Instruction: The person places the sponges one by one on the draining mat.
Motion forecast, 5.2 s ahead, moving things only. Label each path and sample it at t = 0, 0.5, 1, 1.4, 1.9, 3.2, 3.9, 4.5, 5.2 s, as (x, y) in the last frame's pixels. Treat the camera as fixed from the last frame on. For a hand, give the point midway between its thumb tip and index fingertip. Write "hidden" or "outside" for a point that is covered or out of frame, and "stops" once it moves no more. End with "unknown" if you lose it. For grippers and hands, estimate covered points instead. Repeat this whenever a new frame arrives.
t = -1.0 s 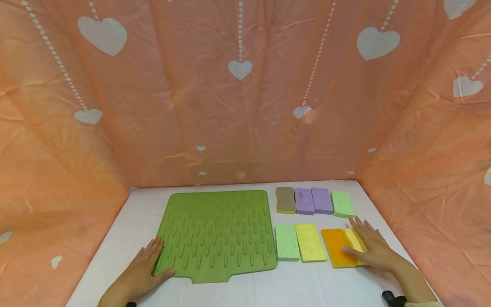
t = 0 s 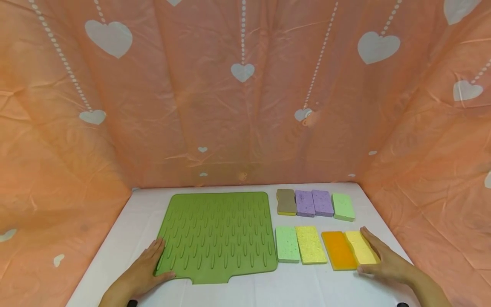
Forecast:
yellow wavy-edged sponge: (361, 248) (361, 248) (361, 249) (364, 246) (365, 242) (317, 221) (285, 215) (264, 210) (241, 206)
right hand: (357, 248) (359, 250) (359, 250) (362, 246) (363, 242) (316, 222) (286, 215) (264, 209) (241, 205)

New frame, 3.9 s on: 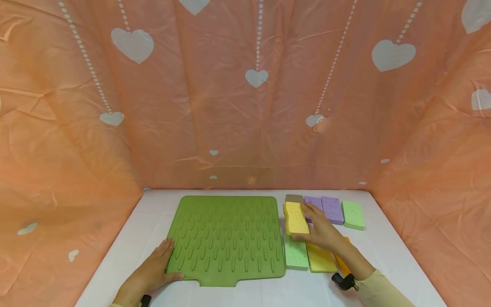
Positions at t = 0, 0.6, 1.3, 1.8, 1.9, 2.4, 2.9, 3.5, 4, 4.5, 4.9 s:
yellow wavy-edged sponge: (296, 219) (275, 213) (253, 208) (235, 209) (231, 210) (217, 210) (206, 208) (199, 205) stops
right hand: (295, 220) (273, 214) (251, 209) (232, 209) (229, 209) (214, 211) (204, 208) (198, 205) (197, 204) (195, 205) (199, 203)

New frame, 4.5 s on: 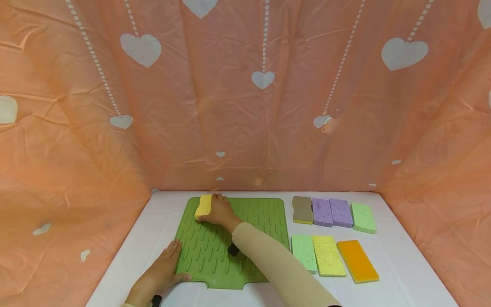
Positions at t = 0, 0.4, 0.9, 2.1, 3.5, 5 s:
right hand: (202, 206) (206, 204) (217, 202) (255, 206) (315, 230) (345, 257)

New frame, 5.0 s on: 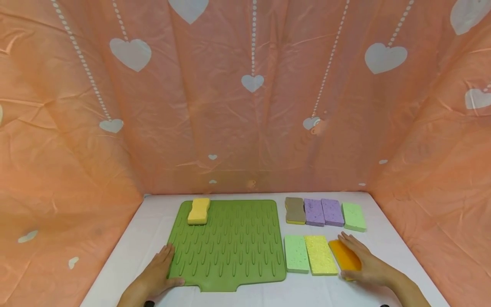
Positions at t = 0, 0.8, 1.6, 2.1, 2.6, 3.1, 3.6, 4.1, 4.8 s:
orange rectangular sponge: (345, 257) (348, 260) (349, 258) (348, 248) (350, 245) (338, 239) (317, 231) (298, 225) (272, 224)
right hand: (337, 255) (342, 260) (344, 260) (344, 252) (347, 248) (335, 242) (316, 232) (298, 227) (272, 224)

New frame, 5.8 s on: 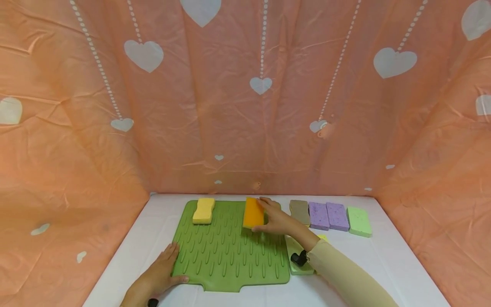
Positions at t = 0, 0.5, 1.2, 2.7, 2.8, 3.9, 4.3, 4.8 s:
orange rectangular sponge: (254, 213) (243, 213) (230, 213) (223, 213) stops
right hand: (252, 214) (240, 213) (227, 213) (220, 213) (220, 213) (228, 212) (236, 212) (245, 214)

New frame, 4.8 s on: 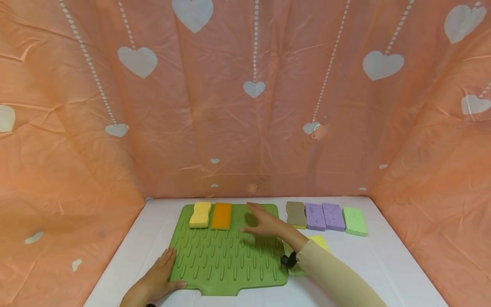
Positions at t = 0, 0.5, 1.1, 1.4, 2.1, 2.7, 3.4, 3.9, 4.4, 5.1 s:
right hand: (241, 216) (258, 215) (280, 214) (289, 216) (311, 219) (331, 219) (347, 218) (351, 218) (351, 220) (353, 222)

